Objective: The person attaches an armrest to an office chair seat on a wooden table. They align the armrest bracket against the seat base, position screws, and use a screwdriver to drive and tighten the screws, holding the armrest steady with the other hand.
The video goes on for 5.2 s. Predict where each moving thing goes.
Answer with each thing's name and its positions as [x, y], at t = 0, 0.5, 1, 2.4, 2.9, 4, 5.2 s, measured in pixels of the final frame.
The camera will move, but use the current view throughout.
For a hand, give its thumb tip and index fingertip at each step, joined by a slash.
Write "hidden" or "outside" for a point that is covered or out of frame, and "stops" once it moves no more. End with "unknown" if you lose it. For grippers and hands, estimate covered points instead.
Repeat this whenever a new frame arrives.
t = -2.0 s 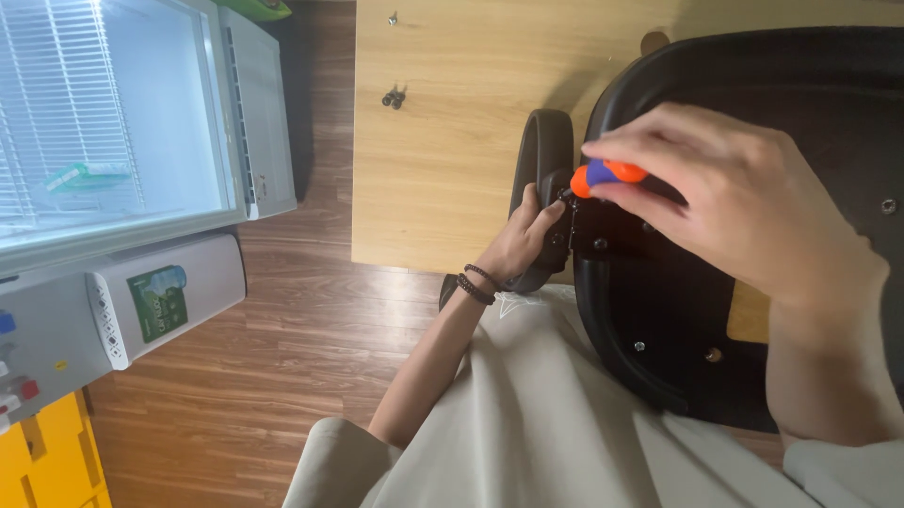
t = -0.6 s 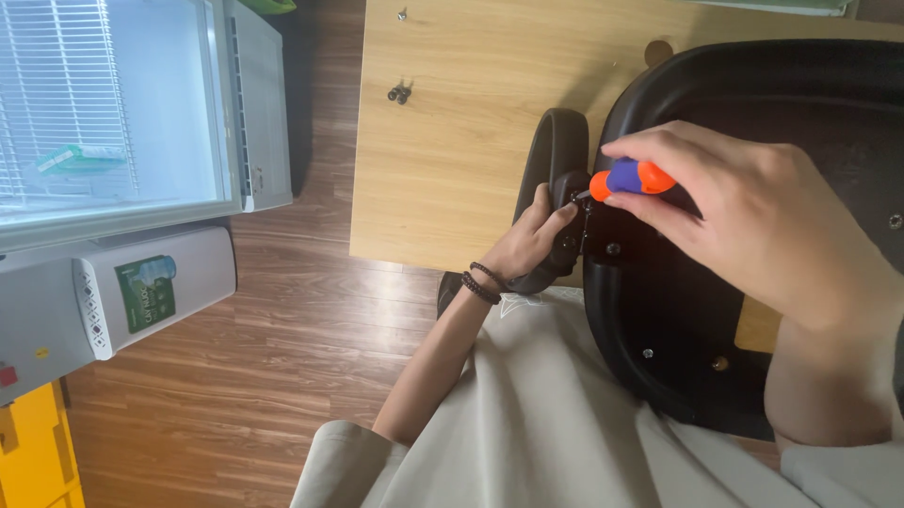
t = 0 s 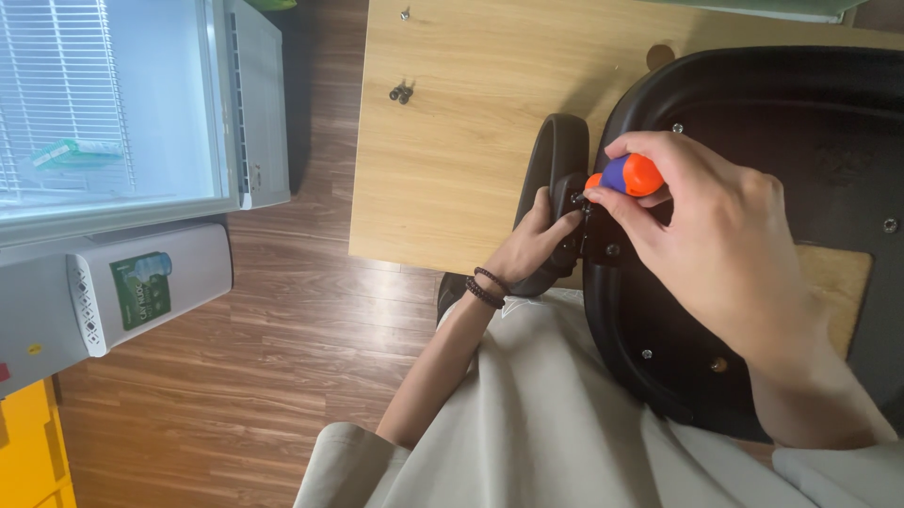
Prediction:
orange and blue screwdriver: [617, 176] [621, 198] [631, 177] [630, 186] [629, 185] [638, 175] [643, 205]
right hand: [591, 192]/[622, 150] [637, 233]/[619, 178] [641, 188]/[668, 132] [658, 214]/[658, 169] [647, 212]/[663, 151] [601, 193]/[620, 175] [634, 199]/[645, 212]

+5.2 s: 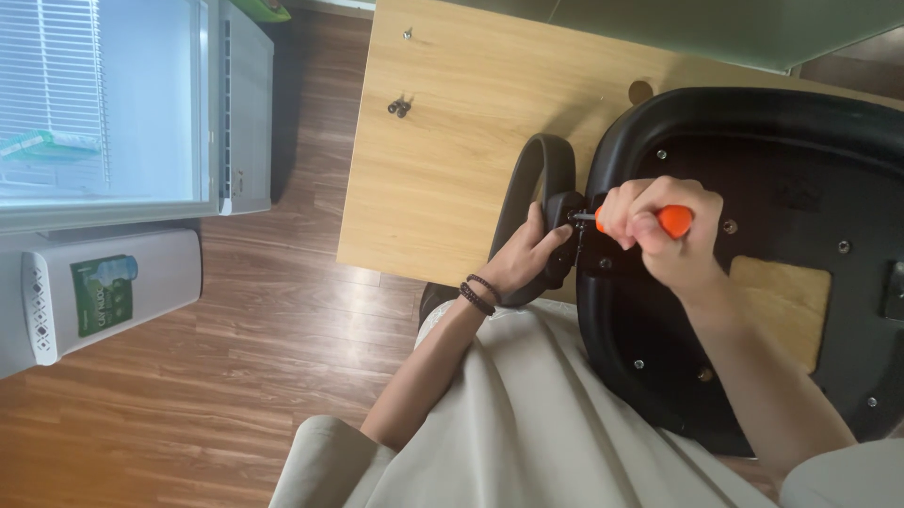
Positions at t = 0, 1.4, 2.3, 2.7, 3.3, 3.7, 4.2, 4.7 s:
orange and blue screwdriver: [634, 220] [627, 209] [634, 215] [633, 214] [617, 218] [615, 199] [619, 187] [613, 213]
left hand: [568, 227]/[551, 220] [548, 213]/[555, 203] [564, 233]/[557, 203] [561, 233]/[562, 211] [566, 232]/[562, 216] [564, 232]/[560, 211] stops
right hand: [626, 213]/[635, 227] [610, 222]/[637, 192] [642, 244]/[643, 197] [612, 201]/[625, 208] [587, 211]/[620, 229] [583, 205]/[606, 165] [641, 224]/[617, 197] [603, 236]/[588, 188]

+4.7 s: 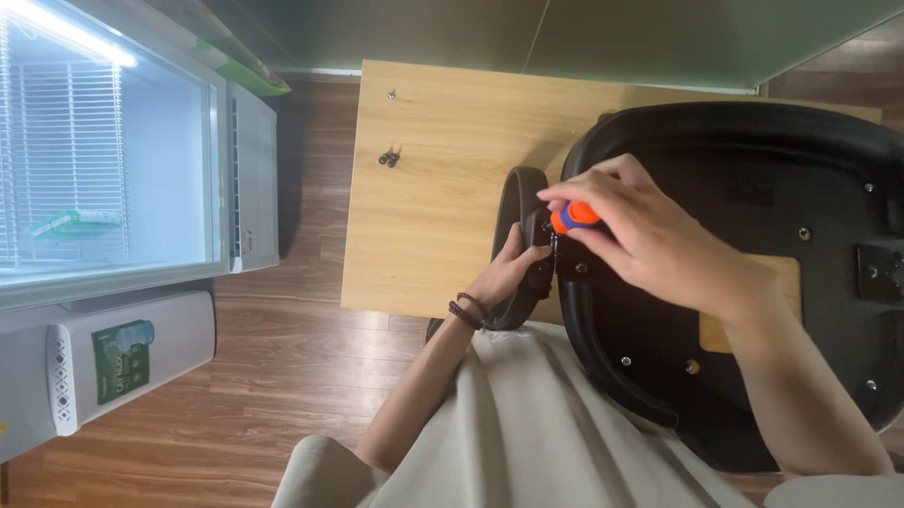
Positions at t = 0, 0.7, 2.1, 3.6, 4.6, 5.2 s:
orange and blue screwdriver: [572, 216] [605, 196] [634, 209] [662, 182] [642, 188] [632, 195]
right hand: [567, 237]/[548, 196] [599, 208]/[620, 168] [561, 232]/[559, 227] [613, 184]/[611, 116] [571, 212]/[556, 192] [564, 221]/[541, 200]

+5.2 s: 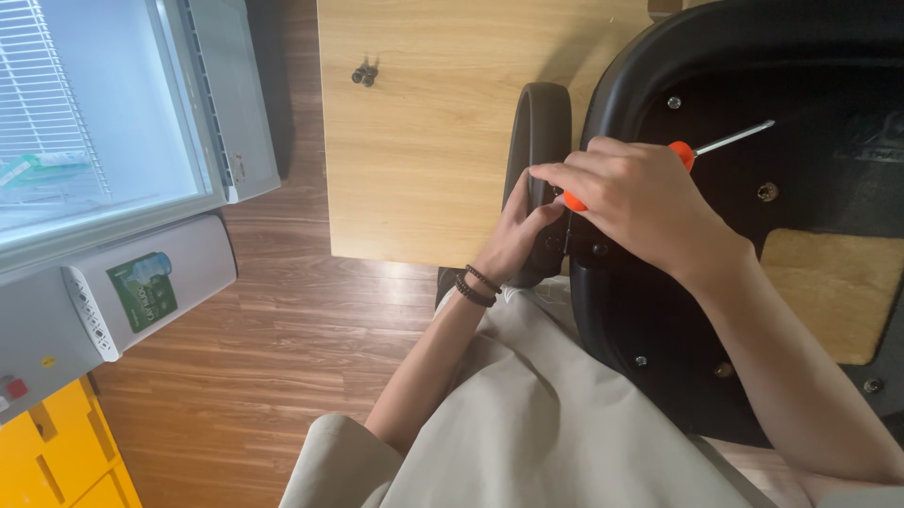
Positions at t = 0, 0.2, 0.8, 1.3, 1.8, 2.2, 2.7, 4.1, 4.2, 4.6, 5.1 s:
orange and blue screwdriver: [670, 159] [673, 164] [674, 176] [676, 177] [685, 174] [671, 198] [664, 210] [634, 157] [604, 174] [613, 183] [612, 188]
right hand: [573, 193]/[543, 166] [577, 198]/[554, 178] [554, 202]/[575, 190] [565, 202]/[567, 189] [569, 205]/[566, 185] [555, 211]/[560, 187] [555, 197]/[574, 181] [645, 130]/[680, 98] [612, 171]/[625, 120] [620, 209]/[619, 149] [609, 229]/[598, 145]

